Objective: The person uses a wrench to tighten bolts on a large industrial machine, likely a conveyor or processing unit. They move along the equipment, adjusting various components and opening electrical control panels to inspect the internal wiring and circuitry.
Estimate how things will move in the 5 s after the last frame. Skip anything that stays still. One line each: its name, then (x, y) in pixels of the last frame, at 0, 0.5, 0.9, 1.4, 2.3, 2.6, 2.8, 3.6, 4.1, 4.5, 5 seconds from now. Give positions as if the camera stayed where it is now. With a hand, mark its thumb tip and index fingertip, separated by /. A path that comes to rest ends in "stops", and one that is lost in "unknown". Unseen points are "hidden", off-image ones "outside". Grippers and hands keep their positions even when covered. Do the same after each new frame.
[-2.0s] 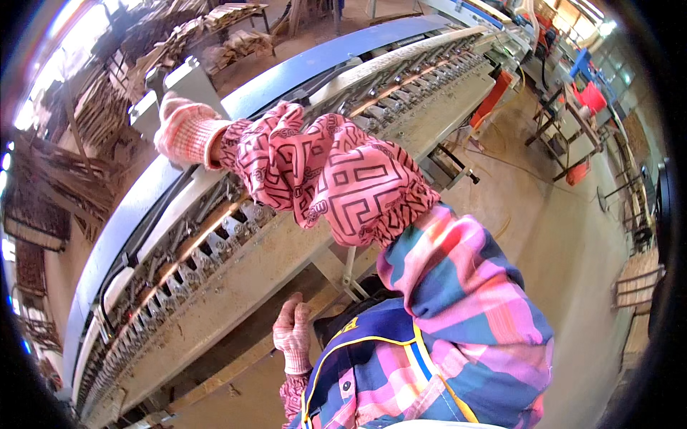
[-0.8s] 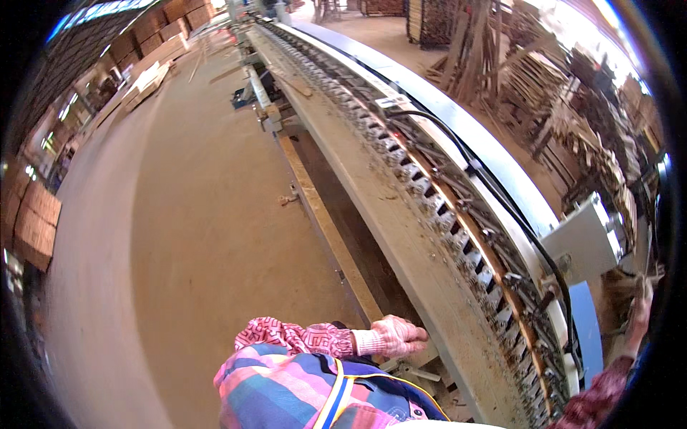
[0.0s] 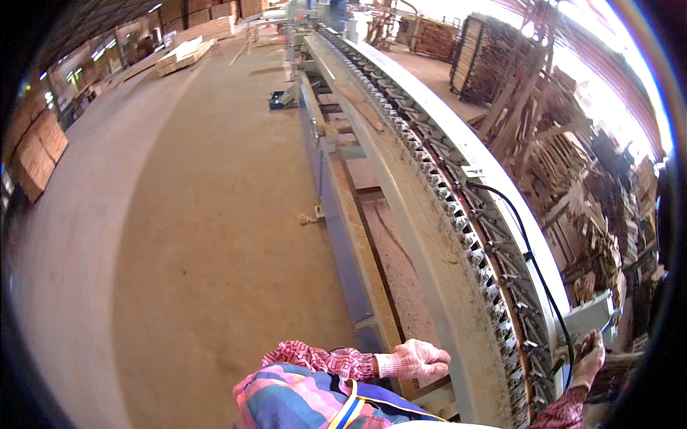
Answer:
silver open-end wrench: (597, 336) (600, 330) (607, 338) (587, 356) (250, 137) (225, 99) (231, 88) (264, 55) (287, 55) (306, 63) (304, 70)
left hand: (443, 368)/(445, 357) (434, 369)/(437, 359) (442, 380)/(446, 368) (418, 366)/(421, 356) (246, 152)/(246, 157) (229, 112)/(230, 116) (231, 102)/(232, 106) (261, 59)/(262, 60) (280, 65)/(283, 65) (295, 68)/(294, 69) (291, 74)/(291, 75)
right hand: (601, 329)/(596, 326) (599, 329)/(596, 326) (608, 344)/(602, 339) (582, 359)/(573, 353) (244, 137)/(242, 144) (222, 100)/(221, 107) (228, 88)/(225, 94) (260, 54)/(259, 57) (283, 54)/(285, 55) (301, 59)/(300, 63) (299, 65)/(298, 70)

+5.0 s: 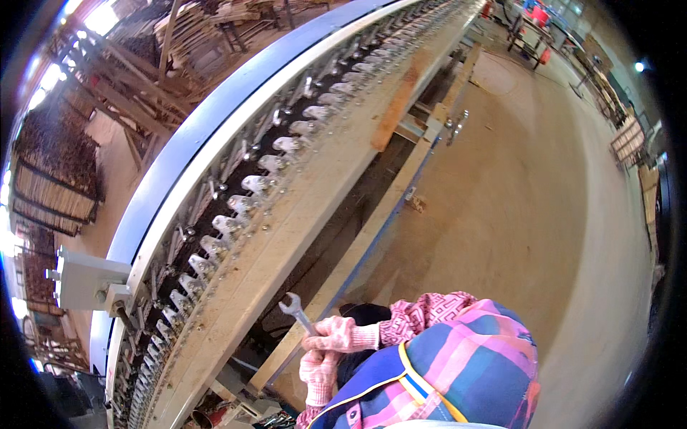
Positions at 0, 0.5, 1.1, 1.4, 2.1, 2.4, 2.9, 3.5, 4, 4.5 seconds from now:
silver open-end wrench: (306, 323) (468, 230) (527, 113) (506, 66) (475, 20) (470, 11) outside outside outside hidden
left hand: (335, 346)/(334, 347) (470, 265)/(464, 262) (525, 141)/(520, 142) (511, 90)/(507, 92) (493, 45)/(489, 47) (490, 40)/(486, 43) (485, 38)/(481, 41) (486, 29)/(482, 31) (480, 28)/(476, 31) (477, 26)/(473, 29)
right hand: (306, 344)/(310, 344) (464, 246)/(456, 248) (523, 118)/(518, 121) (506, 69)/(500, 75) (478, 22)/(476, 27) (475, 15)/(469, 14) outside outside outside outside

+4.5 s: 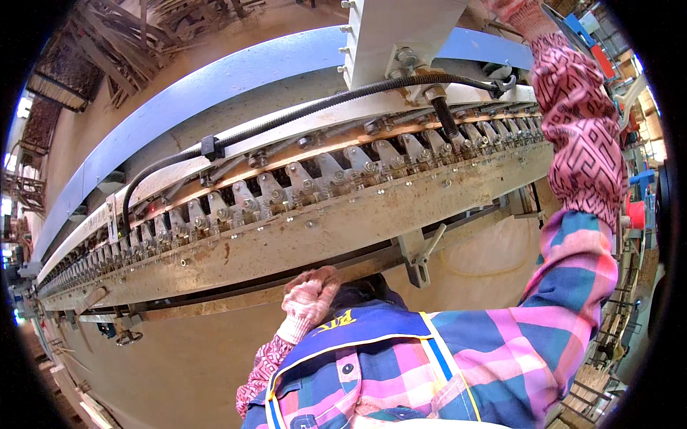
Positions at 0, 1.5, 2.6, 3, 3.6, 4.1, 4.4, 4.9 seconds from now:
silver open-end wrench: hidden (299, 4) hidden hidden (457, 5) outside outside (475, 7)
left hand: (338, 282)/(331, 270) (369, 11)/outside outside outside outside outside outside outside
right hand: outside (292, 24)/(287, 14) outside outside (457, 42)/(450, 45) (304, 62)/(315, 33) (365, 42)/(358, 39) (489, 25)/(477, 21)

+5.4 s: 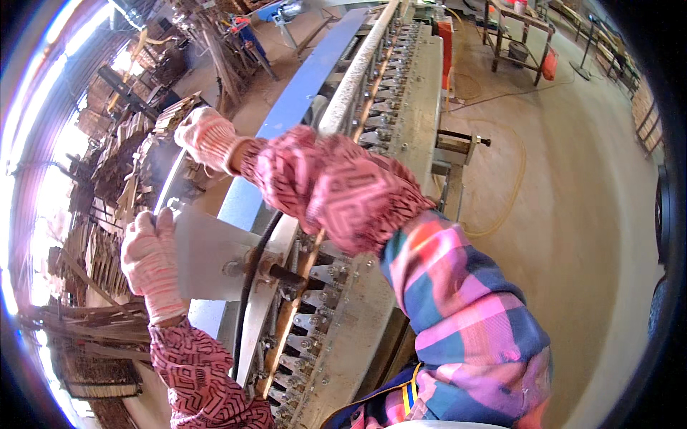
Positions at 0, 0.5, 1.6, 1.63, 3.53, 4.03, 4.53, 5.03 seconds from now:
silver open-end wrench: (174, 172) hidden (167, 250) (167, 250) (233, 202) (412, 366) (552, 239) (543, 107)
left hand: (169, 214)/(153, 218) (162, 236)/(140, 221) (147, 228)/(148, 216) (156, 220)/(159, 208) (163, 319)/(143, 300) (418, 376)/(417, 354) (559, 226)/(556, 224) (547, 104)/(548, 108)
right hand: (189, 143)/(187, 138) (138, 207)/(135, 197) (195, 305)/(190, 306) (195, 296)/(186, 296) (267, 190)/(277, 199) (458, 358)/(440, 355) (562, 243)/(555, 242) (561, 141)/(556, 142)

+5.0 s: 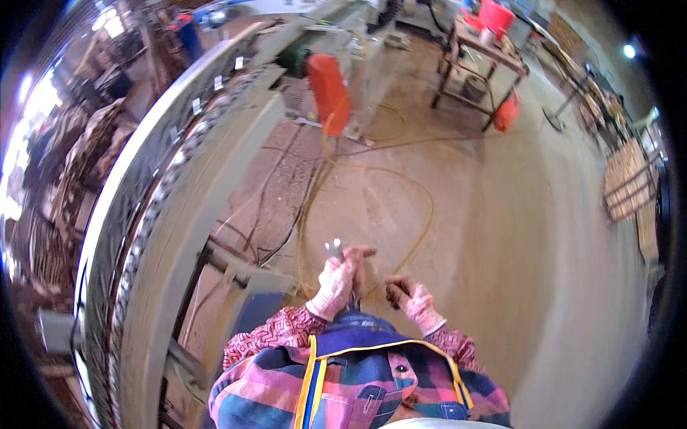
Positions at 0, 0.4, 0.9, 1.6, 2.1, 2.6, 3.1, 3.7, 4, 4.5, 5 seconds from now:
silver open-end wrench: (340, 261) (402, 112) (418, 45) outside outside outside outside stops
long wooden strip: hidden hidden (290, 44) (290, 44) (290, 44) (351, 8) (347, 10) (343, 23) (358, 1) outside outside
left hand: (357, 253)/(369, 252) (412, 106)/(420, 120) (423, 44)/(427, 49) outside/(411, 1) outside outside outside outside outside outside outside
right hand: (390, 291)/(387, 286) (462, 195)/(460, 201) (439, 58)/(436, 59) (426, 10)/(425, 13) outside outside outside outside outside outside outside

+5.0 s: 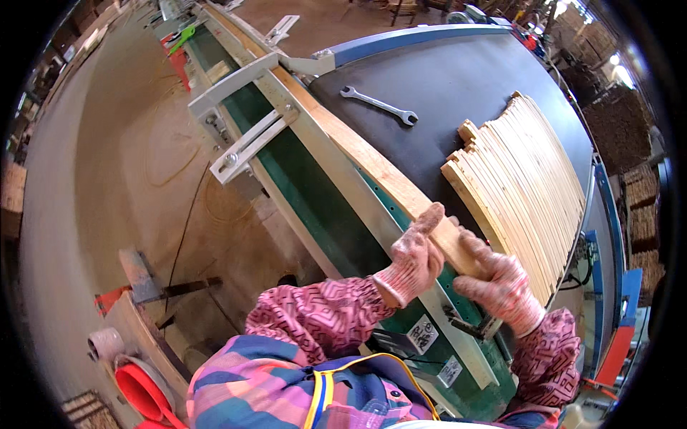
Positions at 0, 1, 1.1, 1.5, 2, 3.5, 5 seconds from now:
long wooden strip: (349, 143) (325, 120) (328, 118) (319, 114) (330, 123) (303, 88) (314, 106)
left hand: (424, 216)/(437, 213) (418, 201)/(430, 196) (419, 184)/(428, 180) (422, 195)/(432, 190) (426, 194)/(432, 198) (386, 130)/(393, 145) (262, 233)/(264, 208)
right hand: (458, 286)/(467, 238) (431, 269)/(437, 245) (432, 256)/(437, 228) (431, 261)/(437, 238) (429, 264)/(435, 227) (390, 194)/(396, 160) (386, 119)/(393, 101)

